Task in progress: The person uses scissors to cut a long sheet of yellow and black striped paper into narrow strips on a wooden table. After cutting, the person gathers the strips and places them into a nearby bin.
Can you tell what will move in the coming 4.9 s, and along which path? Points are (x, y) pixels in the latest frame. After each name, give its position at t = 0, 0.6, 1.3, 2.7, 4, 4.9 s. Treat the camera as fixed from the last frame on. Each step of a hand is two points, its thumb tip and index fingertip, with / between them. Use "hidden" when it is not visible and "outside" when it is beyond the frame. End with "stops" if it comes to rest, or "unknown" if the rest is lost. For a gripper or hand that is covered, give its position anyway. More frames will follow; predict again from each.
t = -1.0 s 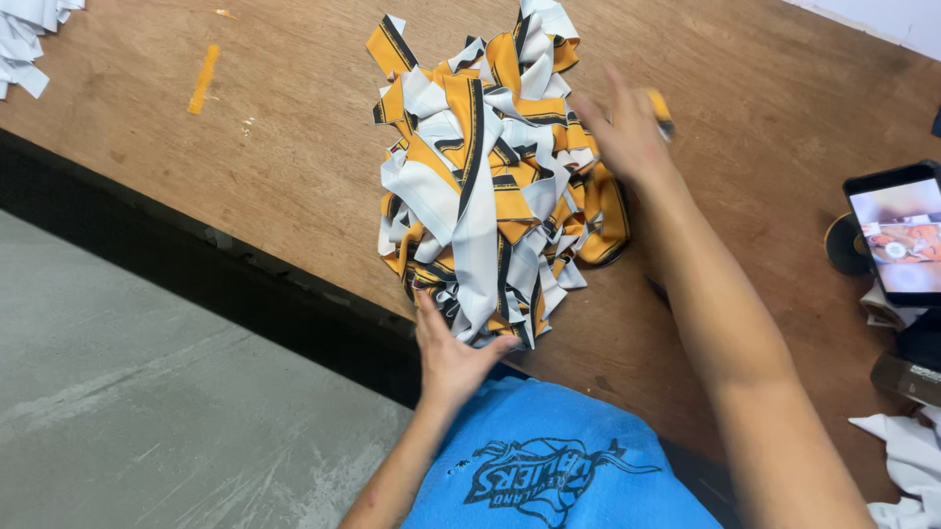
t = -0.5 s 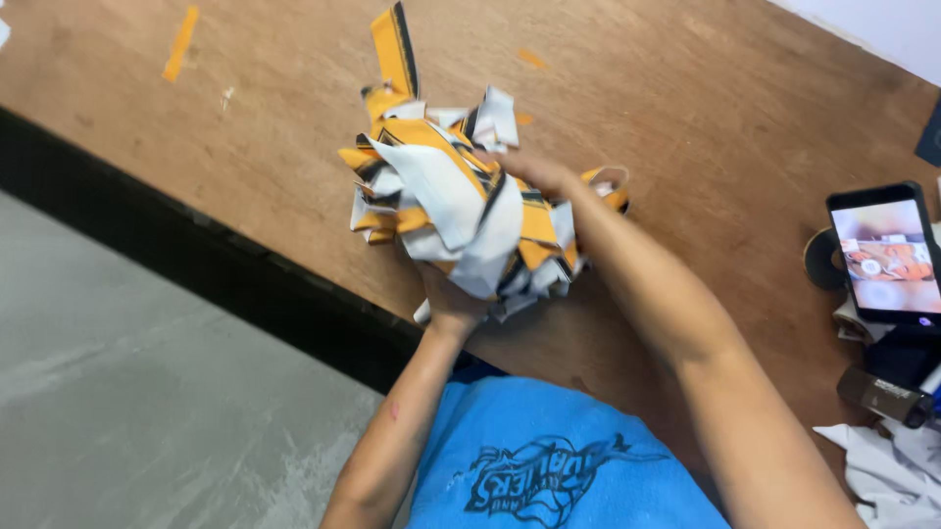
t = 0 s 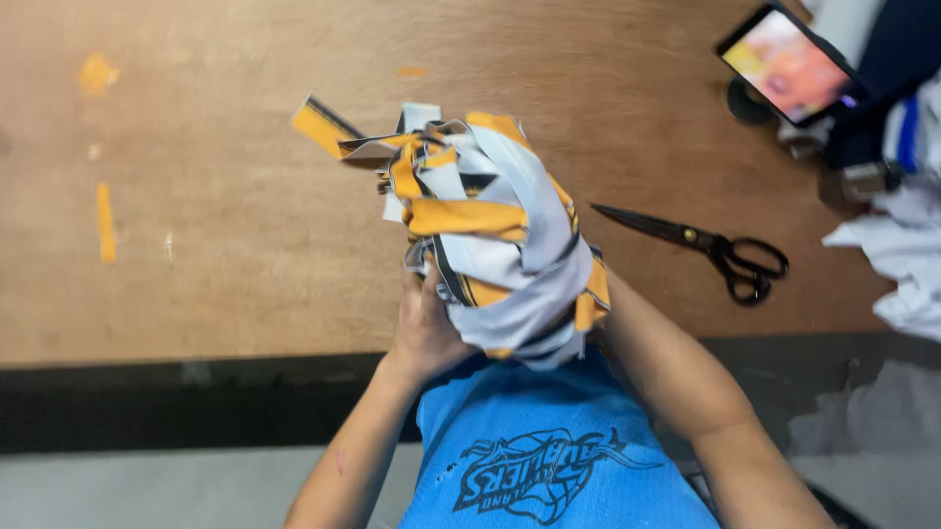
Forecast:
bundle of yellow, black and white strips: (493, 235) outside outside outside outside outside
left hand: (495, 326)/(434, 254) outside outside outside outside outside
right hand: (557, 183)/(524, 186) (820, 381)/(776, 332) outside outside outside outside

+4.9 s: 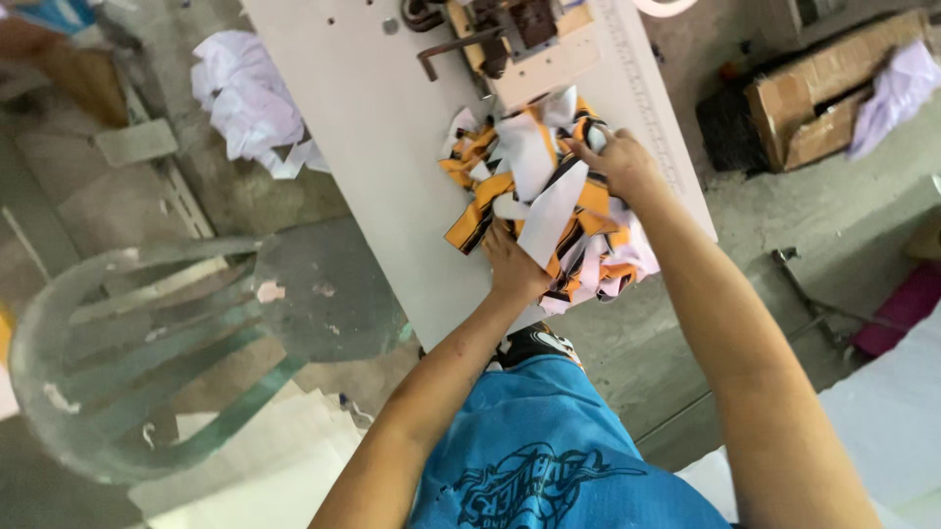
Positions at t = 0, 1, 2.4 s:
bundle of yellow, black and white strips: (547, 203) (610, 153) hidden
left hand: (553, 276)/(497, 222) (466, 409)/(450, 400) (43, 400)/(47, 398)
right hand: (569, 145)/(598, 139) (490, 289)/(487, 279) outside

